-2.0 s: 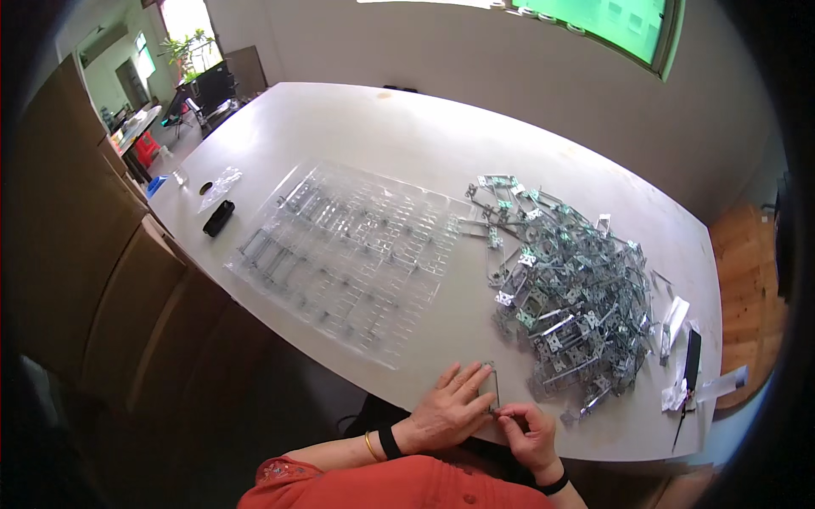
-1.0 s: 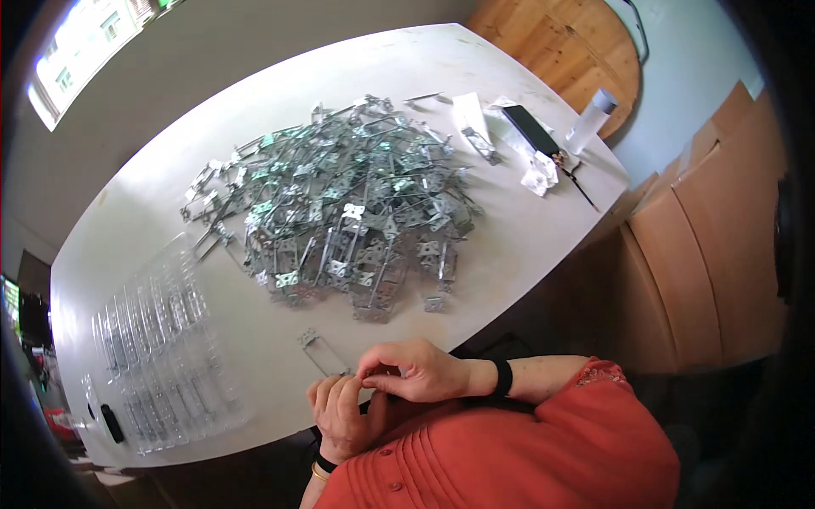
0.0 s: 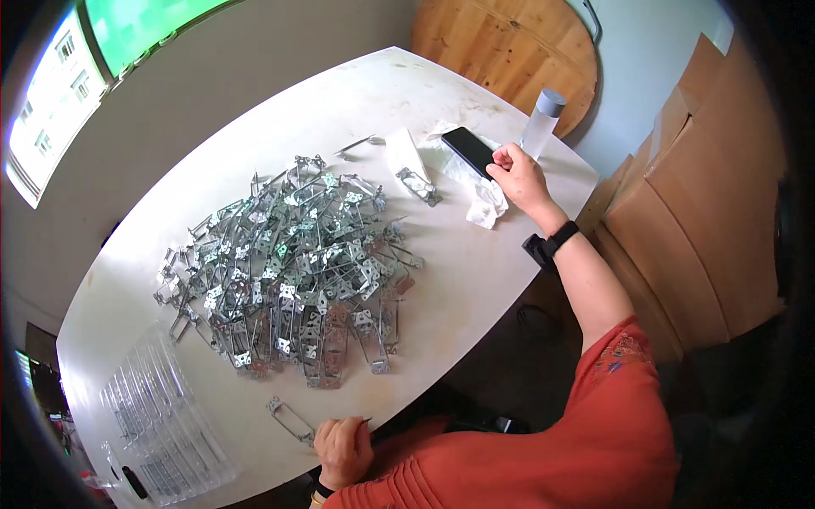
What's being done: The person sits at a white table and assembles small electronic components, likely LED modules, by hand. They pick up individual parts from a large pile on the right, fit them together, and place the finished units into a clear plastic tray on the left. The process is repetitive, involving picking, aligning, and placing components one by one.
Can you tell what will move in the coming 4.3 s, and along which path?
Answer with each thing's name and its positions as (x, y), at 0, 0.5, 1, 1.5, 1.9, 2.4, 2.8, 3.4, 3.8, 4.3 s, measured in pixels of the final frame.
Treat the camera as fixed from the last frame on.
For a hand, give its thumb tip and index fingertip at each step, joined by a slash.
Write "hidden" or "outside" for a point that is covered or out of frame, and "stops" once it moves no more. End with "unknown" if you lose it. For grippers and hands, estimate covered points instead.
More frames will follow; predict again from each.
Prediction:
right hand: (486, 166)/(494, 156) (469, 168)/(490, 146) (463, 175)/(482, 150) (463, 175)/(482, 144) (464, 177)/(484, 146) (464, 177)/(482, 145) (462, 176)/(480, 146) (463, 177)/(483, 141) (463, 176)/(483, 141) (465, 179)/(485, 149)

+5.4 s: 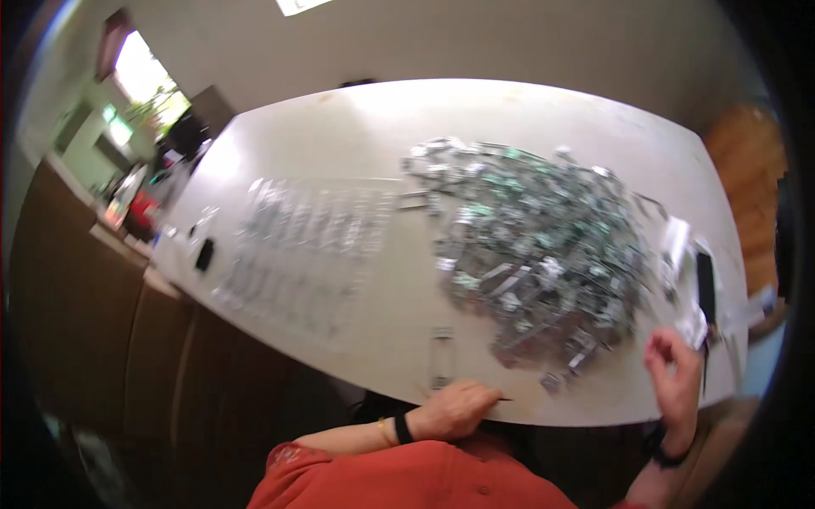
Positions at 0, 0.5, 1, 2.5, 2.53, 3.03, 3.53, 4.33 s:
thin metal pick tool: (504, 400) (504, 390) (505, 378) hidden hidden (498, 380) (496, 380) (505, 380)
left hand: (488, 407)/(499, 398) (498, 405)/(497, 395) (478, 392)/(479, 377) (444, 383)/(444, 361) (438, 380)/(437, 358) (411, 374)/(421, 361) (431, 378)/(435, 357) (440, 381)/(441, 358)
right hand: (649, 356)/(653, 340) (504, 397)/(501, 387) (511, 381)/(509, 374) (521, 383)/(523, 379) (518, 380)/(520, 376) (501, 382)/(508, 375) (501, 382)/(506, 376) (511, 381)/(514, 376)

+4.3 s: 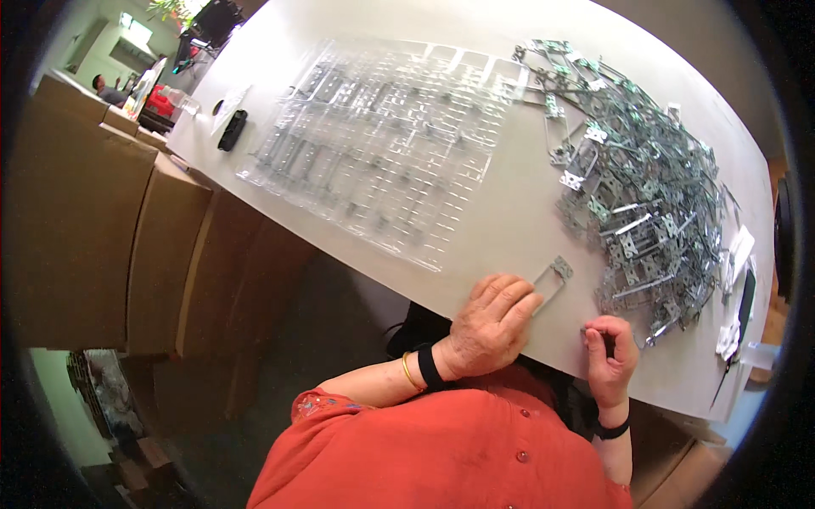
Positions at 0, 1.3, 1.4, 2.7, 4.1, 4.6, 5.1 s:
rectangular metal bracket: (548, 285) (541, 303) (541, 305) (545, 305) (544, 314) stops
thin metal pick tool: (585, 331) (586, 329) (586, 329) hidden (576, 308) stops
left hand: (525, 319)/(540, 294) (510, 346)/(526, 319) (510, 347)/(526, 321) (527, 314)/(532, 290) (522, 326)/(536, 295) stops
right hand: (589, 333)/(594, 328) (593, 325)/(596, 324) (593, 324)/(596, 324) (597, 326)/(600, 325) (580, 314)/(586, 307) stops

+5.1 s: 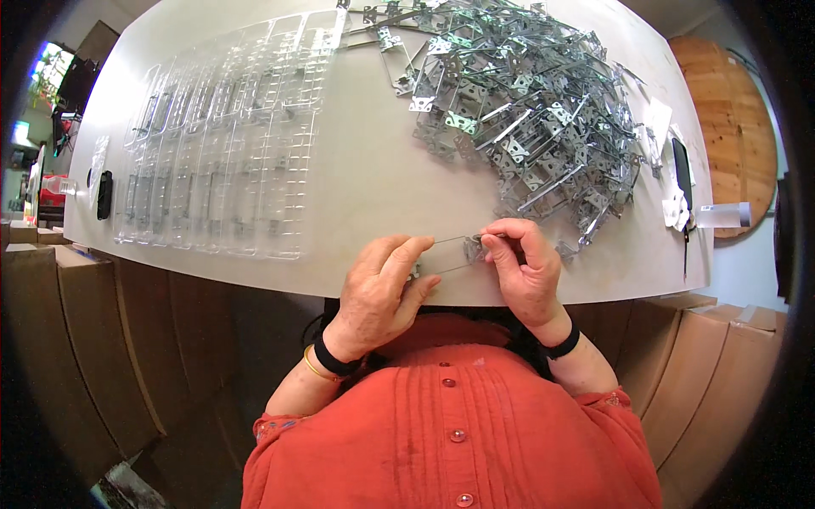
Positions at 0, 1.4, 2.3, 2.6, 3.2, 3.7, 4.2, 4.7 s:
thin metal pick tool: (481, 235) (482, 238) (489, 244) (477, 245) (465, 258) (469, 254) (467, 253) (472, 243)
left hand: (431, 276)/(428, 240) (431, 270)/(423, 230) (426, 270)/(423, 232) (427, 270)/(431, 230) (434, 258)/(429, 224) (435, 246)/(434, 221) (430, 245)/(438, 225) (460, 265)/(447, 219)
right hand: (486, 240)/(489, 230) (483, 243)/(490, 231) (488, 244)/(496, 234) (481, 248)/(487, 239) (467, 265)/(475, 255) (470, 260)/(478, 251) (474, 255)/(478, 247) (478, 246)/(482, 240)

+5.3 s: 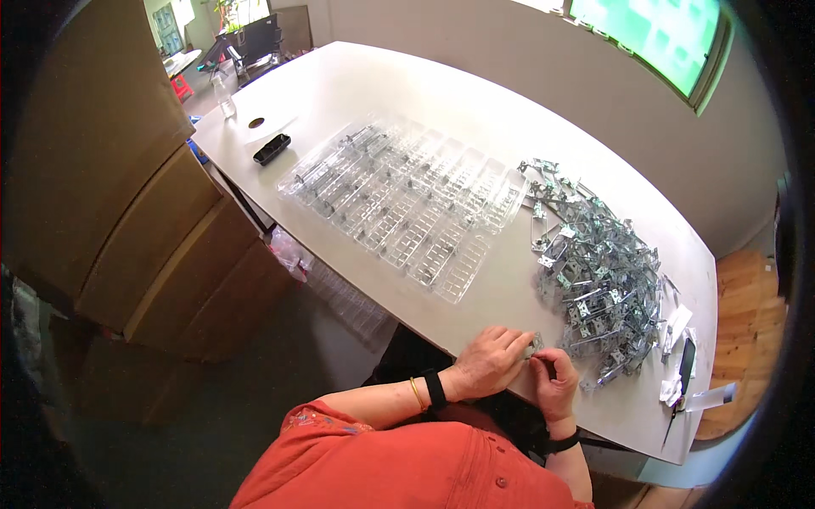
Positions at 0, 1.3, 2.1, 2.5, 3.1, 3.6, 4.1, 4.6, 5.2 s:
rectangular metal bracket: (527, 351) (514, 358) (514, 361) (512, 361) (514, 362) (514, 363) (513, 361) stops
left hand: (520, 361)/(532, 332) (508, 369)/(527, 343) (509, 372)/(526, 345) (507, 373)/(524, 345) (507, 372)/(524, 345) (509, 373)/(526, 346) (509, 372)/(523, 344) stops
right hand: (533, 361)/(538, 356) (548, 351)/(551, 344) (541, 350)/(548, 342) (539, 351)/(546, 346) (540, 349)/(547, 346) (538, 351)/(546, 343) (545, 351)/(551, 343) (541, 351)/(548, 344) (537, 352)/(547, 347)

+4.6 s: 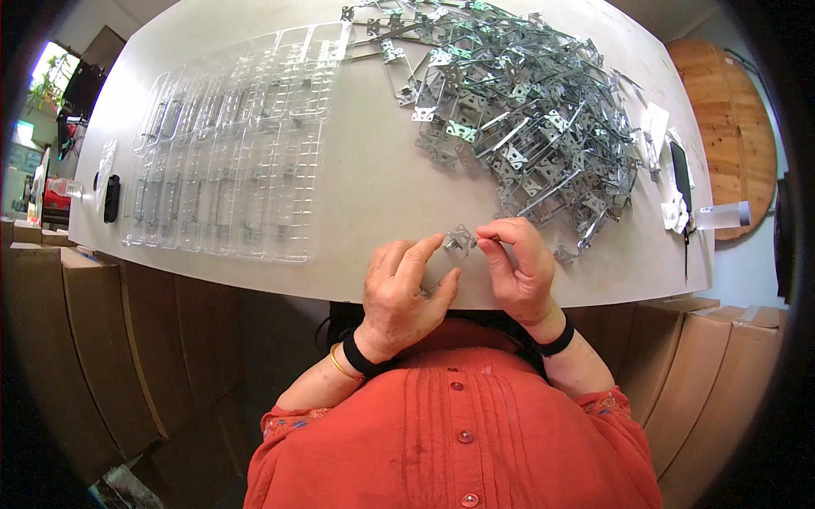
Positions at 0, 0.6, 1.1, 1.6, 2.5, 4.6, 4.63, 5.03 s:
rectangular metal bracket: (442, 262) (441, 262) (441, 261) (442, 263) (460, 247) (423, 246) (423, 246) (427, 240)
thin metal pick tool: (481, 237) (480, 239) (482, 240) (484, 241) (524, 234) (501, 236) stops
left hand: (447, 272)/(441, 236) (448, 272)/(442, 236) (447, 271)/(442, 237) (447, 270)/(441, 237) (469, 260)/(455, 224) (389, 262)/(388, 241) (391, 262)/(390, 242) (413, 254)/(403, 254)

